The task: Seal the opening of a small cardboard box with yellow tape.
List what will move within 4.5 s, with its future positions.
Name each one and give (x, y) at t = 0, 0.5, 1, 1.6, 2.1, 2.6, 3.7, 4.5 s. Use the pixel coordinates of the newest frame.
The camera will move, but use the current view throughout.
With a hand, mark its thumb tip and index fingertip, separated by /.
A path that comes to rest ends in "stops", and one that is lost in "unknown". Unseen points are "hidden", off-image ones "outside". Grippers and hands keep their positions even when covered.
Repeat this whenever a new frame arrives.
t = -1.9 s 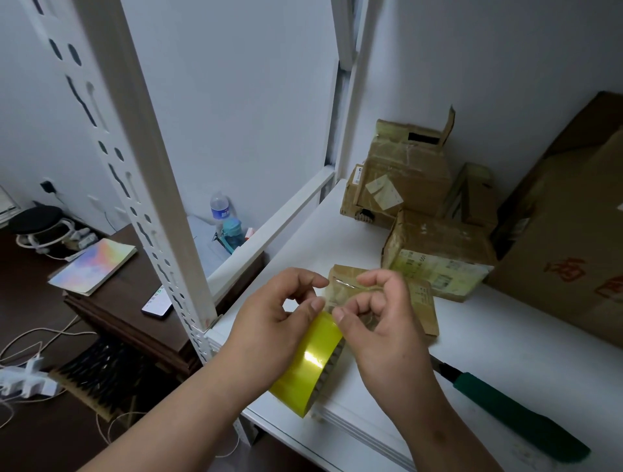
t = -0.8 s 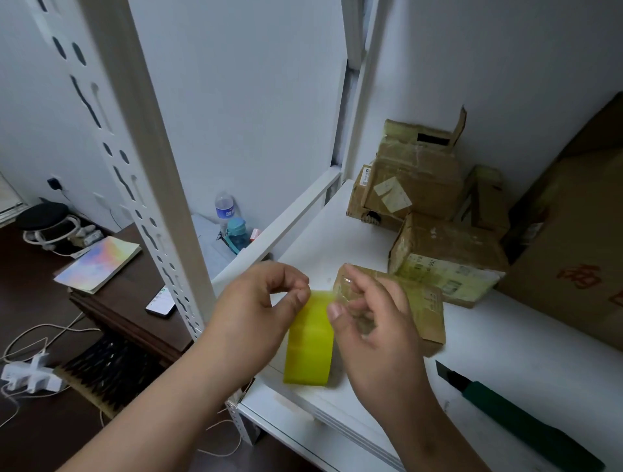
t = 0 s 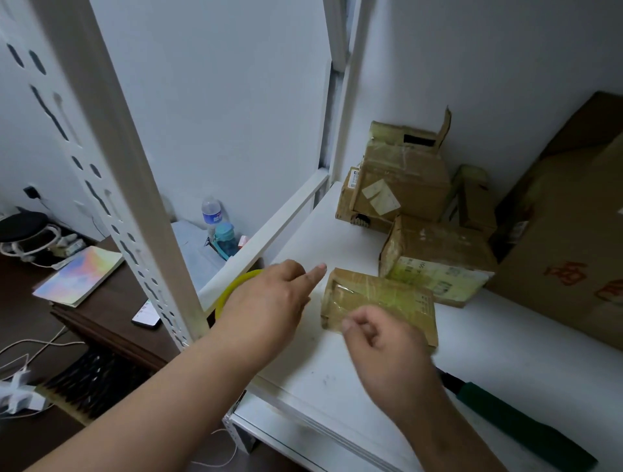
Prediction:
yellow tape roll: (234, 292) (245, 306) stops
slim taped cardboard box: (381, 307) (386, 313) (388, 315) (407, 315) (505, 325) outside hidden hidden
left hand: (295, 309)/(320, 272) (375, 311)/(360, 281) (352, 313)/(360, 282) (378, 337)/(355, 284) (416, 311)/(366, 222) (551, 396)/(505, 347) outside outside
right hand: (345, 319)/(343, 332) (398, 322)/(385, 298) (396, 323)/(384, 299) (391, 324)/(423, 280) (470, 350)/(468, 295) (582, 442)/(555, 374) outside outside

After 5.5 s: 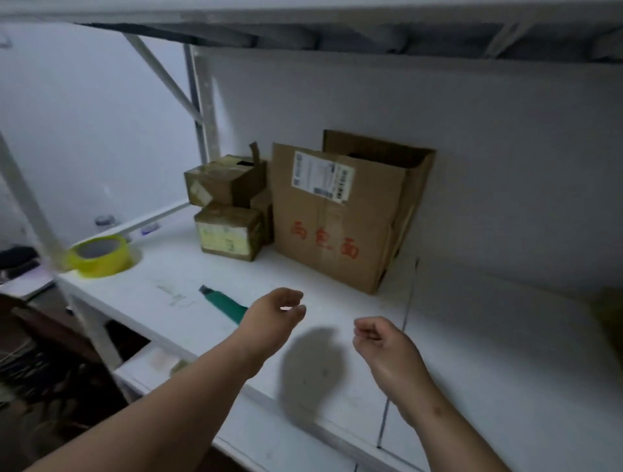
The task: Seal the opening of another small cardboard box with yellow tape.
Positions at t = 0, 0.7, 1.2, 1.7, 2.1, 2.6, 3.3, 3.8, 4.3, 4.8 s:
yellow tape roll: (99, 256) (99, 256) (99, 256) (99, 256) (99, 256) (99, 256) (99, 256) (99, 256) (108, 248) (104, 205)
small cardboard box with torn, holed face: (230, 231) (230, 231) (213, 227) (180, 249) (143, 258) (116, 249) (133, 261) (143, 246) (128, 240) (128, 240)
green utility knife: (228, 306) (228, 306) (228, 306) (228, 306) (228, 306) (228, 306) (210, 297) (211, 294) stops
left hand: (303, 303)/(304, 292) (170, 248)/(168, 239) (185, 218)/(192, 217) (145, 230)/(154, 234) (115, 236)/(130, 242) (108, 213)/(129, 227) (145, 236)/(161, 239) (152, 230)/(162, 232) (108, 253)/(97, 255) (70, 210)/(82, 202)
right hand: (353, 333)/(351, 321) (230, 251)/(238, 237) (211, 232)/(226, 220) (214, 246)/(206, 247) (177, 264)/(175, 256) (163, 259)/(159, 253) (216, 300)/(227, 288) (217, 241)/(226, 240) (152, 208)/(146, 201) (75, 198)/(86, 198)

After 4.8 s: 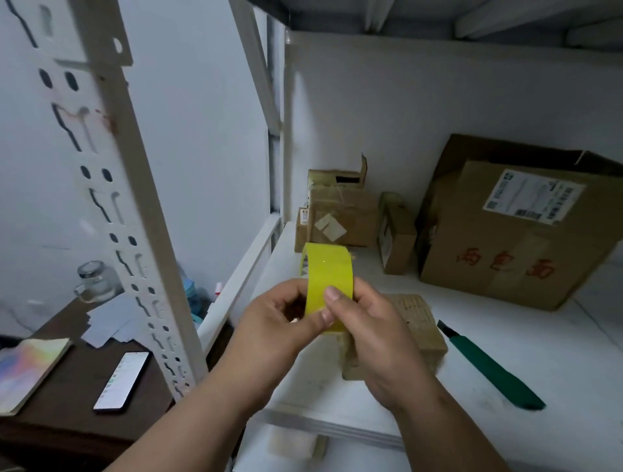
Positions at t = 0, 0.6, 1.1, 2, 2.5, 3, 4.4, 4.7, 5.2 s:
yellow tape roll: (327, 284) (389, 320) (420, 379) (432, 309) (459, 297) (485, 286) (489, 322) (488, 325) (484, 325)
left hand: (335, 312)/(337, 293) (386, 296)/(385, 284) (381, 325)/(379, 329) (376, 257)/(375, 266) (347, 238)/(347, 243) (314, 271)/(315, 276) (319, 307)/(317, 312) (323, 310)/(322, 321) (315, 305)/(314, 299)
right hand: (327, 290)/(312, 282) (392, 331)/(377, 319) (444, 401)/(423, 374) (449, 322)/(442, 314) (475, 272)/(461, 286) (479, 276)/(459, 263) (439, 293)/(460, 299) (436, 296)/(456, 300) (433, 300)/(449, 299)

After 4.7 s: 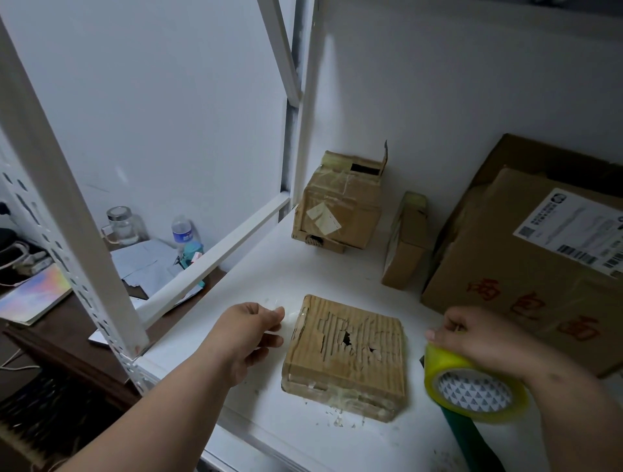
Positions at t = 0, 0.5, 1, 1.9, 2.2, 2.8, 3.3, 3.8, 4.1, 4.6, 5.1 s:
yellow tape roll: (473, 381) (468, 379) (470, 381) (466, 385) (433, 384) (447, 376) (451, 337) (451, 337) (451, 337) (435, 323) (449, 311)
small cardboard box with torn, holed face: (345, 356) (345, 356) (352, 357) (362, 362) (363, 362) (366, 355) (374, 358) (361, 355) (358, 353) (376, 363) (370, 346)
left hand: (284, 309)/(279, 321) (277, 301)/(278, 294) (349, 349)/(298, 286) (364, 379)/(340, 294) (371, 383)/(353, 301) (405, 410)/(395, 314) (394, 403)/(387, 290) (364, 391)/(354, 289) (356, 391)/(353, 291) (397, 400)/(383, 294) (370, 389)/(364, 260)
right hand: (419, 328)/(442, 339) (413, 332)/(434, 336) (416, 330)/(436, 337) (416, 328)/(431, 335) (430, 343)/(401, 304) (424, 341)/(425, 308) (410, 335)/(405, 288) (367, 385)/(391, 356) (378, 399)/(393, 352) (427, 318)/(414, 319) (458, 303)/(454, 299)

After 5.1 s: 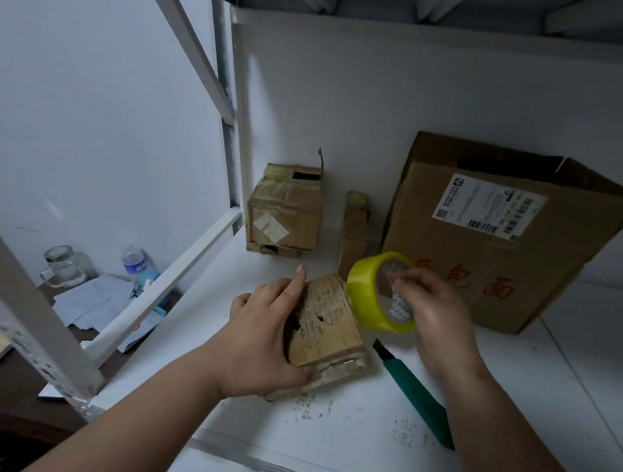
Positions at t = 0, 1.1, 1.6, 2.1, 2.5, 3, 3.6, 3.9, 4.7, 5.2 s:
yellow tape roll: (384, 292) (261, 264) (307, 302) (279, 295) (228, 294) (211, 303) (334, 343) (332, 345) (343, 337) (331, 346)
small cardboard box with torn, holed face: (318, 336) (223, 353) (223, 351) (216, 353) (237, 362) (232, 370) (235, 361) (234, 361) (250, 357) (250, 357)
left hand: (321, 374)/(304, 259) (228, 377)/(188, 262) (223, 380)/(227, 285) (239, 376)/(233, 253) (211, 379)/(215, 293) (216, 391)/(207, 297) (216, 394)/(205, 295) (220, 390)/(231, 309) (248, 395)/(248, 298) (285, 399)/(286, 295)
right hand: (392, 283)/(387, 281) (265, 264)/(271, 238) (317, 297)/(307, 263) (279, 305)/(283, 251) (241, 302)/(252, 271) (220, 322)/(230, 268) (341, 346)/(323, 304) (339, 354)/(322, 298) (233, 397)/(269, 302) (343, 365)/(337, 322)

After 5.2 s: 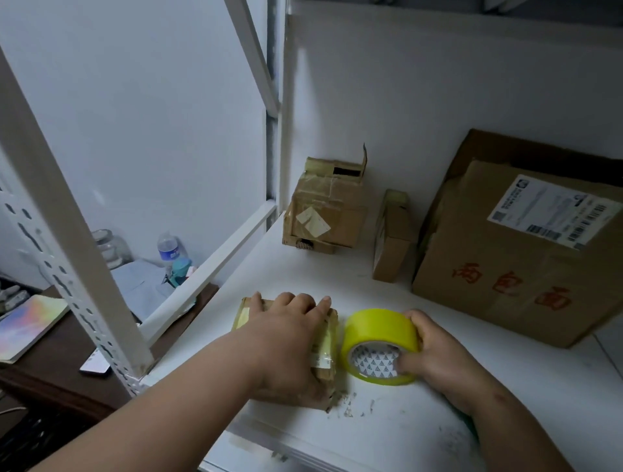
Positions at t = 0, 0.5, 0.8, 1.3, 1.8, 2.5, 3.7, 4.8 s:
yellow tape roll: (381, 346) (341, 260) (302, 258) (383, 290) (371, 314) (292, 282) (408, 345) (400, 355)
small cardboard box with torn, holed face: (297, 350) (312, 340) (294, 345) (294, 337) (292, 336) (303, 351) (297, 355) (295, 351)
left hand: (333, 395)/(332, 291) (312, 366)/(311, 258) (310, 350)/(306, 269) (300, 354)/(285, 254) (301, 360)/(289, 253) (298, 356)/(280, 273) (274, 386)/(263, 289) (299, 384)/(300, 302)
right hand: (389, 366)/(384, 322) (340, 260)/(357, 223) (304, 266)/(314, 218) (396, 302)/(381, 252) (371, 319)/(362, 276) (311, 282)/(313, 262) (392, 317)/(385, 304) (278, 388)/(292, 308)

